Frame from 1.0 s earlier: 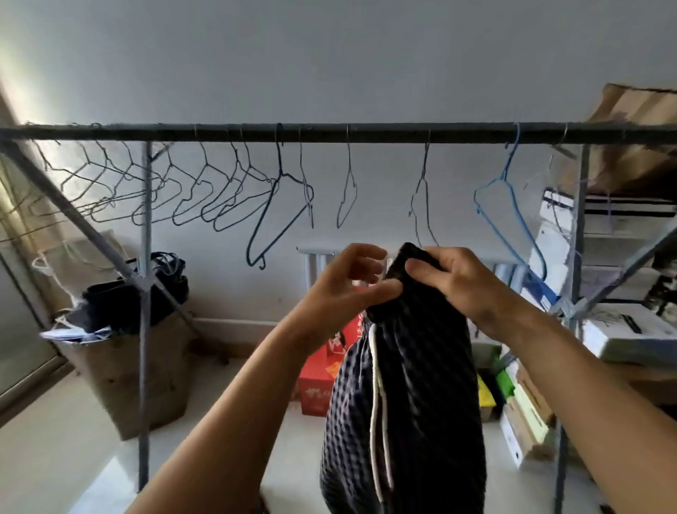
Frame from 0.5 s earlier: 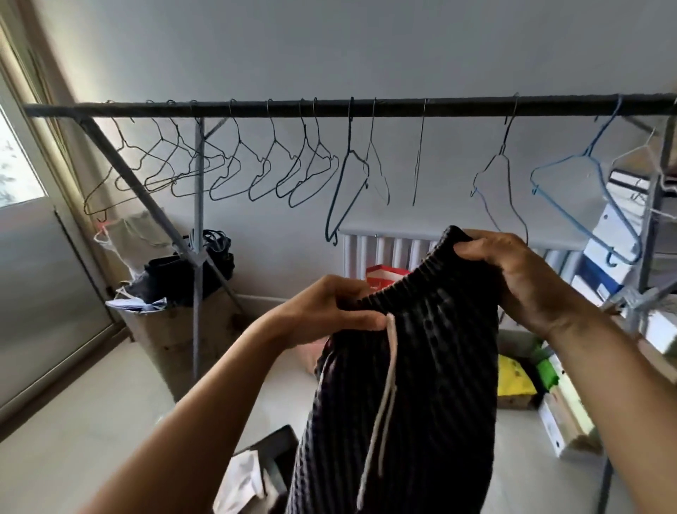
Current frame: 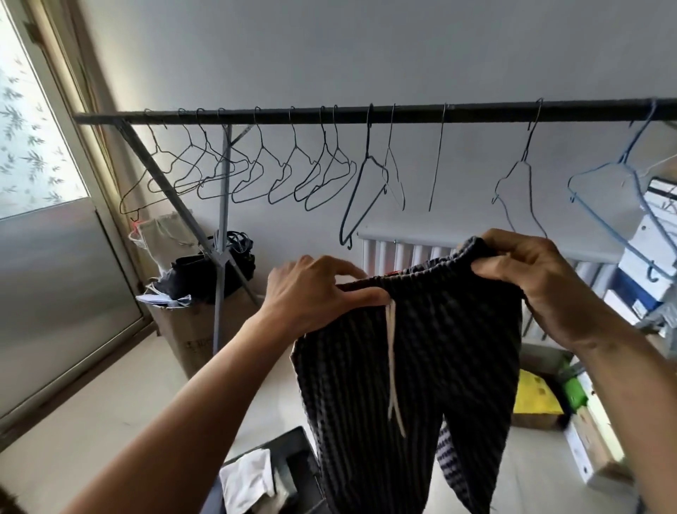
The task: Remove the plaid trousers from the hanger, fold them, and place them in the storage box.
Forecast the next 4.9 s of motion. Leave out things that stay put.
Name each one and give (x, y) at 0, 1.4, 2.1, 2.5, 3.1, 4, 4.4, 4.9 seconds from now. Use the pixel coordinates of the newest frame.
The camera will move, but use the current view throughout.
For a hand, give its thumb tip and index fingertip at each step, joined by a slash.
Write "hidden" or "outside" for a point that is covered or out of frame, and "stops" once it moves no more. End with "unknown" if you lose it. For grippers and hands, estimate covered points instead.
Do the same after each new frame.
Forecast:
dark plaid trousers: (407, 376) (389, 366) (383, 354) (411, 356) (370, 385) (391, 361) (399, 368) (416, 376)
left hand: (390, 293)/(365, 271) (374, 299)/(368, 300) (300, 234)/(347, 260) (332, 353)/(355, 355) (326, 311)/(334, 311) (309, 282)/(305, 272) (320, 328)/(299, 267) (363, 355)/(355, 349)
right hand: (468, 264)/(460, 270) (404, 252)/(389, 251) (427, 281)/(403, 277) (428, 263)/(406, 270) (429, 314)/(414, 310) (454, 277)/(443, 261) (426, 302)/(429, 263) (425, 286)/(425, 260)

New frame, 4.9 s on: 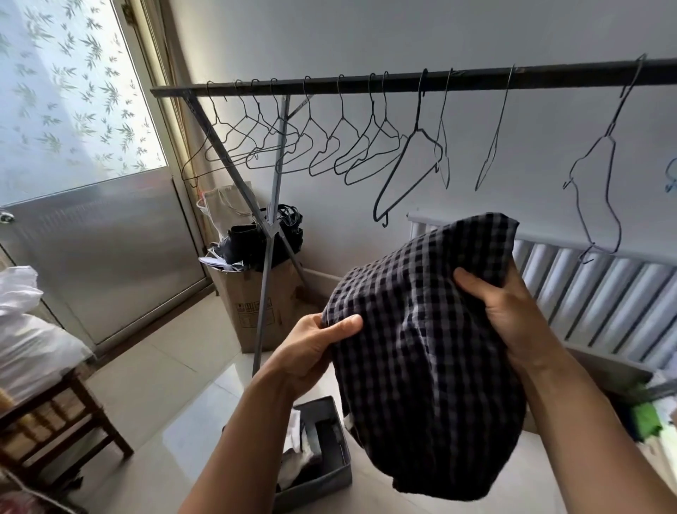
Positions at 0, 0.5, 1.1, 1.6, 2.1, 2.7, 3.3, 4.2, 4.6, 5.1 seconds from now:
dark plaid trousers: (428, 360) (409, 357) (404, 335) (397, 336) (421, 327) (415, 339) (319, 331) (228, 333) (244, 391) (260, 430)
left hand: (372, 330)/(371, 325) (334, 286)/(355, 292) (334, 264)/(338, 268) (317, 261)/(332, 273) (370, 296)/(365, 266) (363, 309)/(361, 280) (258, 319)/(257, 298) (202, 329)/(199, 329) (216, 398)/(217, 385) (233, 438)/(237, 426)
right hand: (452, 268)/(456, 240) (474, 259)/(466, 254) (456, 291)/(452, 266) (459, 286)/(456, 278) (481, 263)/(478, 267) (455, 328)/(439, 319) (356, 300)/(341, 299) (254, 313)/(251, 322) (266, 385)/(266, 380) (279, 423)/(280, 418)

